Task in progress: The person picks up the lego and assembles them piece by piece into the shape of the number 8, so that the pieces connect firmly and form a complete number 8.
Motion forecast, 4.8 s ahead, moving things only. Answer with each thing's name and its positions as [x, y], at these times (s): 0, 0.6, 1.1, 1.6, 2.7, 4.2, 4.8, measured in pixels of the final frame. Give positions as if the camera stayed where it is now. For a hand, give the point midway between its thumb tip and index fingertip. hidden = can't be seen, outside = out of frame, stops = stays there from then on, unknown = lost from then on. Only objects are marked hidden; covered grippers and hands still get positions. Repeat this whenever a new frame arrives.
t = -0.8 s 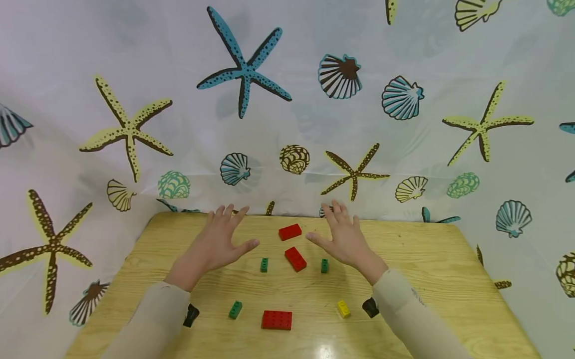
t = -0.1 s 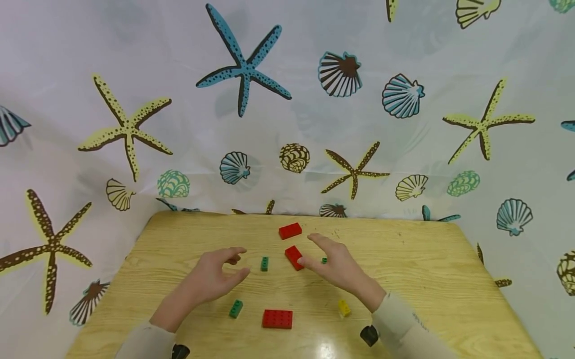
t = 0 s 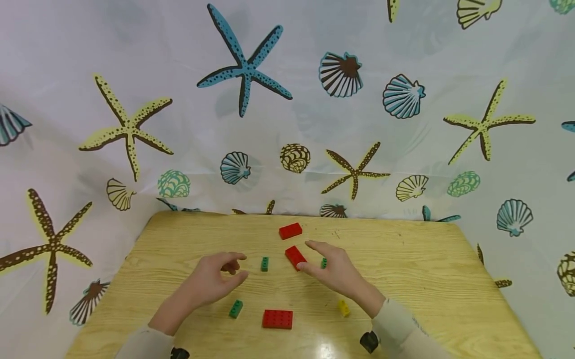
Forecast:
small green lego brick: [235, 309] [235, 309] [235, 309] [235, 309] [236, 308] [250, 311] [258, 313]
left hand: [238, 257] [231, 277] [229, 291] [230, 293] [231, 295] [244, 298] [251, 301]
right hand: [285, 246] [278, 270] [276, 284] [275, 292] [274, 300] stops

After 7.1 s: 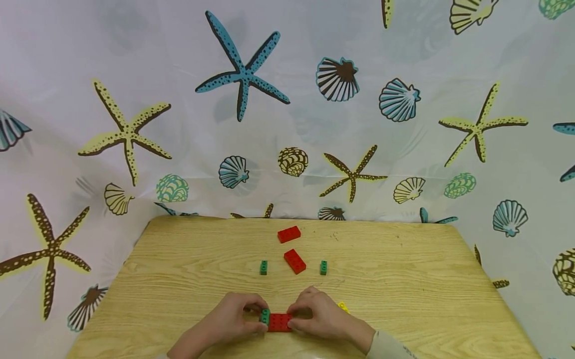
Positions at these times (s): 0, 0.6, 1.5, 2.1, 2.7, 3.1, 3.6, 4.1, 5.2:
right hand: [273, 304] [273, 304] [273, 305] [273, 304] [297, 287] [312, 284] [320, 288] [320, 291] [320, 297]

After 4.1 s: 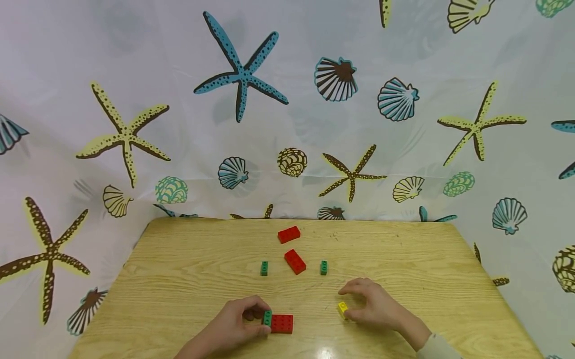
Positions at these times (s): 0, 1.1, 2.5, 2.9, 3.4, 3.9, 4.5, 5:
small yellow lego brick: [343, 309] [344, 309] [318, 310] [306, 314] [299, 316] [295, 316] stops
right hand: [321, 291] [321, 297] [297, 298] [287, 302] [279, 305] [277, 305] stops

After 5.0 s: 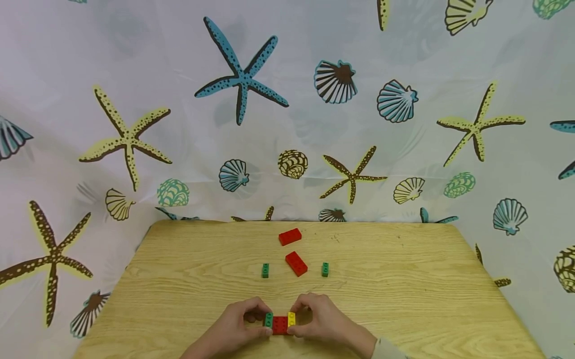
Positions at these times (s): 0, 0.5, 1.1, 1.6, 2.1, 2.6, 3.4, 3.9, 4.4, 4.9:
right hand: [274, 307] [274, 308] [275, 308] [273, 306] [279, 281] [283, 264] [283, 259] stops

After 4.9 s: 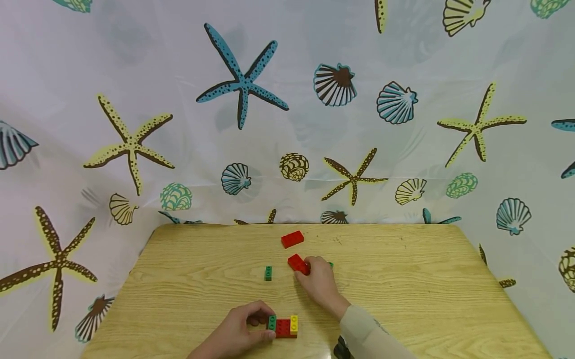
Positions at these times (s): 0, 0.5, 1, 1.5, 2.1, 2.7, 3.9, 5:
large red lego brick: [299, 265] [298, 267] [296, 274] [294, 279] [293, 289] [293, 302] [285, 312] [283, 319]
right hand: [285, 258] [285, 259] [284, 264] [282, 270] [281, 278] [281, 290] [275, 300] [274, 306]

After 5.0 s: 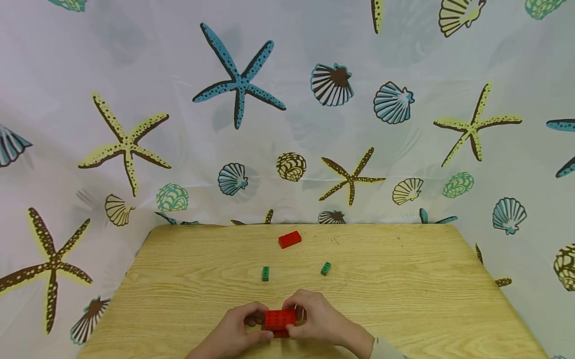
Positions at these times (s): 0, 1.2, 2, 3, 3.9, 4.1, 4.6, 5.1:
left hand: [261, 308] [262, 309] [264, 309] [265, 308] [264, 309] [264, 309] [265, 307] [260, 292]

